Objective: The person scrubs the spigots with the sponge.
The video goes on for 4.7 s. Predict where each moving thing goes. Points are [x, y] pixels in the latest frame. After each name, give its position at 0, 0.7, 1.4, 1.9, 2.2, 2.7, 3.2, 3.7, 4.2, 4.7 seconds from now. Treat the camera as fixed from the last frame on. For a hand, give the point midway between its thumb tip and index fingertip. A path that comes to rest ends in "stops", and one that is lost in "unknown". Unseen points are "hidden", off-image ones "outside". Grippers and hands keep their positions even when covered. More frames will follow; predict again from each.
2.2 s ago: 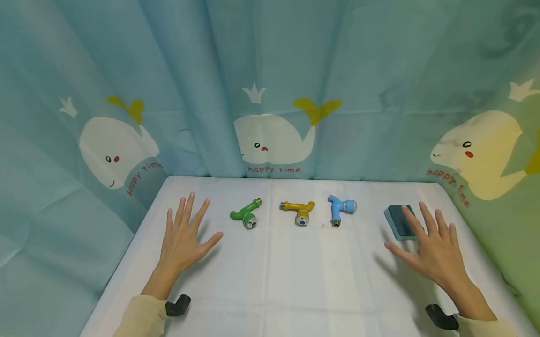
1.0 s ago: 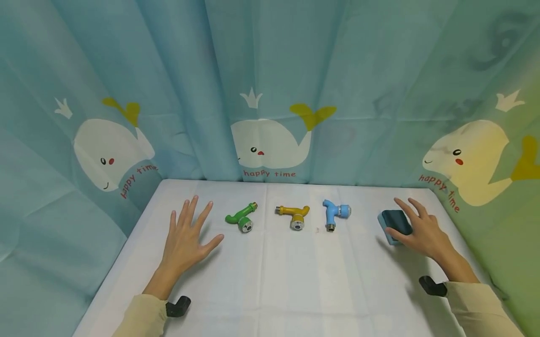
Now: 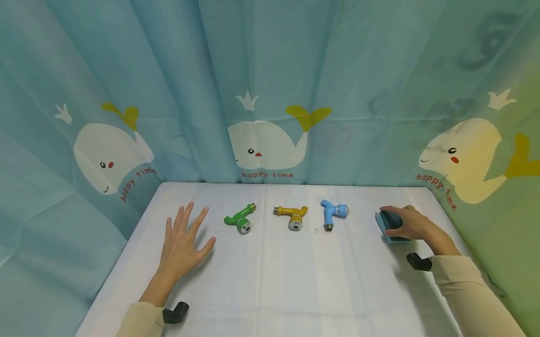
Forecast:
blue sponge with dark scouring pad: [391, 226] [397, 226] [401, 222] [401, 222] [403, 220] [407, 226] [408, 228] [406, 227] [395, 228] [383, 230]
blue spigot: [332, 212] [332, 212] [332, 212] [332, 212] [332, 212] [335, 213] [337, 214] [329, 204] [310, 208] [297, 217]
left hand: [209, 224] [232, 214] [310, 209] [332, 213] [336, 214] [339, 219] [341, 219] [339, 207] [314, 208] [295, 219]
right hand: [385, 223] [393, 224] [401, 218] [403, 218] [403, 216] [406, 222] [406, 224] [404, 223] [394, 224] [383, 227]

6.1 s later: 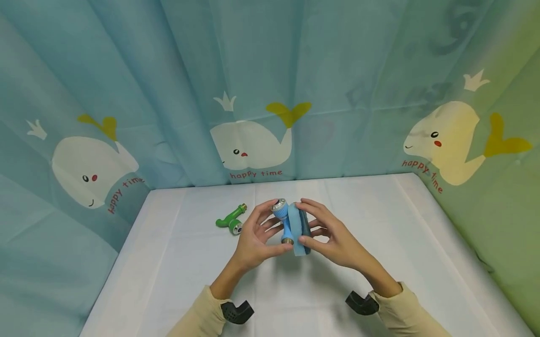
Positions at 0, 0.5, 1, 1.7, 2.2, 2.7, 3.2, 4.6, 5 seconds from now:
left hand: [284, 223] [284, 228] [281, 227] [281, 231] [280, 229] [281, 228] [280, 228] [278, 236] [278, 235]
right hand: [299, 223] [300, 224] [297, 231] [296, 229] [295, 237] [297, 239] [295, 235] [290, 218] [292, 217]

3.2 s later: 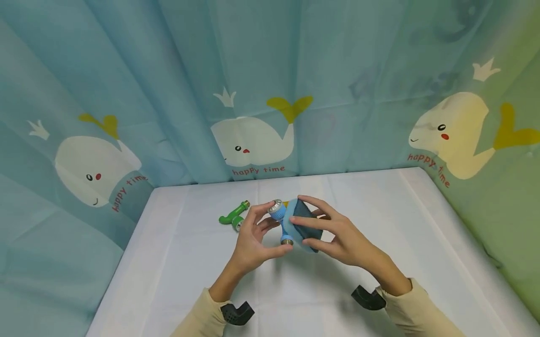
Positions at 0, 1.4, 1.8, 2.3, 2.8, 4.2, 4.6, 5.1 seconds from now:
blue sponge with dark scouring pad: [304, 226] [302, 225] [300, 222] [304, 225] [306, 222] [299, 231] [298, 225] [292, 222]
right hand: [298, 232] [293, 214] [295, 214] [296, 217] [296, 217] [292, 234] [289, 220] [287, 212]

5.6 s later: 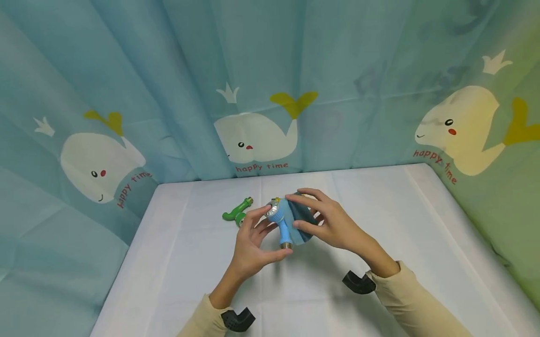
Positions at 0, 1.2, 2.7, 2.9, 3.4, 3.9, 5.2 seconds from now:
right hand: [291, 211] [293, 230] [290, 213] [292, 210] [289, 220] [289, 225] [293, 226]

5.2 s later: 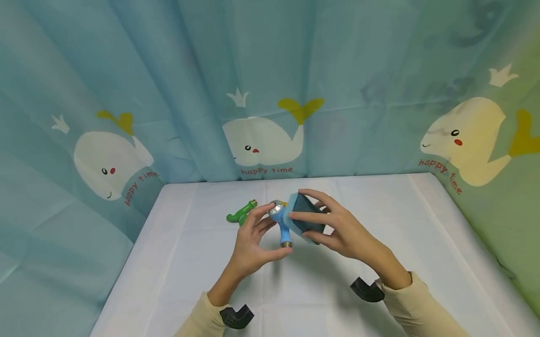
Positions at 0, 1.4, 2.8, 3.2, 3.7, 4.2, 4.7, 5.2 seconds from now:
blue sponge with dark scouring pad: [305, 217] [299, 220] [302, 223] [307, 224] [311, 224] [318, 223] [319, 221] [307, 219]
blue spigot: [282, 223] [279, 223] [274, 219] [266, 223] [273, 229] [275, 226] [278, 223] [277, 222]
left hand: [281, 227] [277, 230] [273, 221] stops
right hand: [297, 229] [290, 217] [297, 216] [302, 217] [308, 217] [315, 216] [315, 216] [302, 219]

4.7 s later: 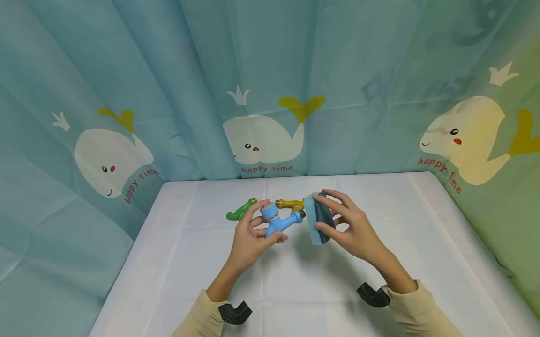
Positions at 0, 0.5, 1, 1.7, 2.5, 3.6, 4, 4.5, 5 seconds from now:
blue sponge with dark scouring pad: [319, 219] [307, 217] [309, 217] [304, 224] [301, 233] [302, 228] [306, 224] [299, 230] [304, 226]
left hand: [275, 218] [274, 217] [264, 207] [276, 218] [273, 219] stops
right hand: [315, 214] [302, 216] [304, 218] [297, 224] [294, 224] [298, 221] [300, 219] [296, 222] [296, 222]

